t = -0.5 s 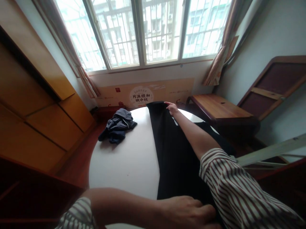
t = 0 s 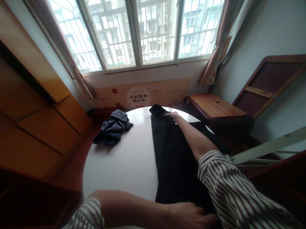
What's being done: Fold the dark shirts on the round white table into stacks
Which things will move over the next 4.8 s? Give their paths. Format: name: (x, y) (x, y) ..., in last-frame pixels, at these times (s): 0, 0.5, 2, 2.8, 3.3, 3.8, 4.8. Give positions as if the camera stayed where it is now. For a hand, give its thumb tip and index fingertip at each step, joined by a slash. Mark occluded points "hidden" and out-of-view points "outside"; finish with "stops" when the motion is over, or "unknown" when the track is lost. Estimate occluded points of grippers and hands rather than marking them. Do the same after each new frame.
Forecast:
black polo shirt with white sleeve stripes: (173, 156) (174, 156) (176, 163) (160, 166) (161, 159) (163, 159) (157, 162)
right hand: (166, 109)/(167, 109) (171, 111)/(172, 108) (211, 183)/(213, 173) (188, 193)/(180, 177) (187, 185)/(183, 172) (197, 196)/(190, 179) (194, 226)/(189, 216)

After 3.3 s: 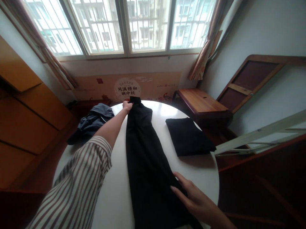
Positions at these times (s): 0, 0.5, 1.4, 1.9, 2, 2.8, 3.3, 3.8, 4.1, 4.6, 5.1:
black polo shirt with white sleeve stripes: (147, 159) (150, 159) (142, 164) (141, 170) (141, 171) (144, 166) (143, 159) (144, 159) (147, 163) (145, 162) (145, 164)
right hand: (173, 187)/(170, 171) (182, 198)/(177, 179) outside/(173, 220) outside/(179, 222) (167, 202)/(168, 194) (126, 160)/(122, 148) (126, 181)/(119, 172) (128, 215)/(115, 187) (131, 148)/(126, 143) (141, 142)/(140, 133) (156, 142)/(156, 135)

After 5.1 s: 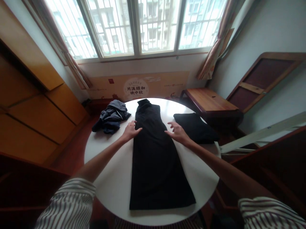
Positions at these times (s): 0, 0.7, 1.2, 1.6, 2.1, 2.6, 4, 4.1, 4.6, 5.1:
left hand: (141, 128)/(138, 123) (148, 204)/(147, 205) (146, 129)/(152, 128) (154, 119)/(152, 113) (150, 115)/(149, 111) (139, 118)/(141, 116) (136, 117)/(140, 113) (136, 117)/(140, 113) (134, 118)/(135, 113) (143, 130)/(138, 133)
right hand: (165, 132)/(166, 127) (181, 201)/(181, 203) (149, 144)/(149, 144) (136, 173)/(133, 153) (140, 196)/(131, 171) (139, 127)/(138, 123) (140, 151)/(136, 141) (139, 154)/(136, 140) (152, 141)/(151, 138) (161, 126)/(165, 127)

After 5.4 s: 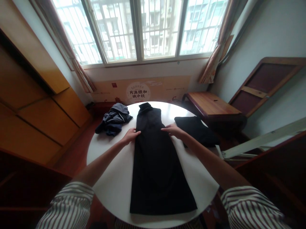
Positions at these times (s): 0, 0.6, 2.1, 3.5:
black polo shirt with white sleeve stripes: (156, 156) (155, 156) (152, 147) (153, 150)
left hand: (145, 132)/(140, 130) (141, 137)/(140, 135) (135, 127)/(131, 125) (164, 177)/(167, 162)
right hand: (159, 130)/(164, 130) (165, 136)/(167, 127) (160, 126)/(164, 121) (147, 129)/(146, 124)

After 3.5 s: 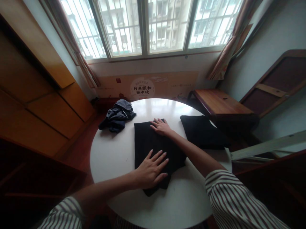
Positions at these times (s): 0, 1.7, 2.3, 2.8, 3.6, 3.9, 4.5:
left hand: (168, 179)/(171, 163) (139, 164)/(142, 161) (141, 124)/(141, 124) (139, 124)/(138, 124) (138, 123)/(139, 122) (146, 130)/(149, 125) (136, 126)/(133, 124)

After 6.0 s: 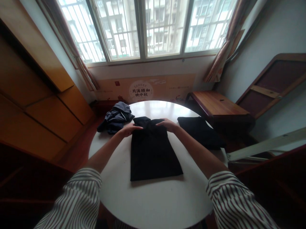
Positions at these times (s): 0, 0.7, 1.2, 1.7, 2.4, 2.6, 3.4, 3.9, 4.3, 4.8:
black polo shirt with white sleeve stripes: (153, 150) (155, 159) (155, 161) (157, 160) (155, 158) (156, 134) (154, 153) (157, 152) (145, 146) (145, 146)
left hand: (143, 129)/(142, 126) (133, 158)/(139, 157) (146, 156)/(151, 151) (155, 169)/(154, 154) (142, 147)/(144, 143) (140, 128)/(144, 124) (150, 146)/(153, 138) (142, 156)/(154, 153) (136, 139)/(142, 133) (141, 137)/(138, 134)
right hand: (155, 125)/(156, 122) (175, 157)/(167, 157) (167, 151)/(158, 146) (166, 146)/(163, 139) (166, 145)/(165, 139) (168, 132)/(167, 127) (154, 154)/(151, 142) (166, 141)/(164, 134) (156, 145)/(153, 139) (151, 130)/(155, 124)

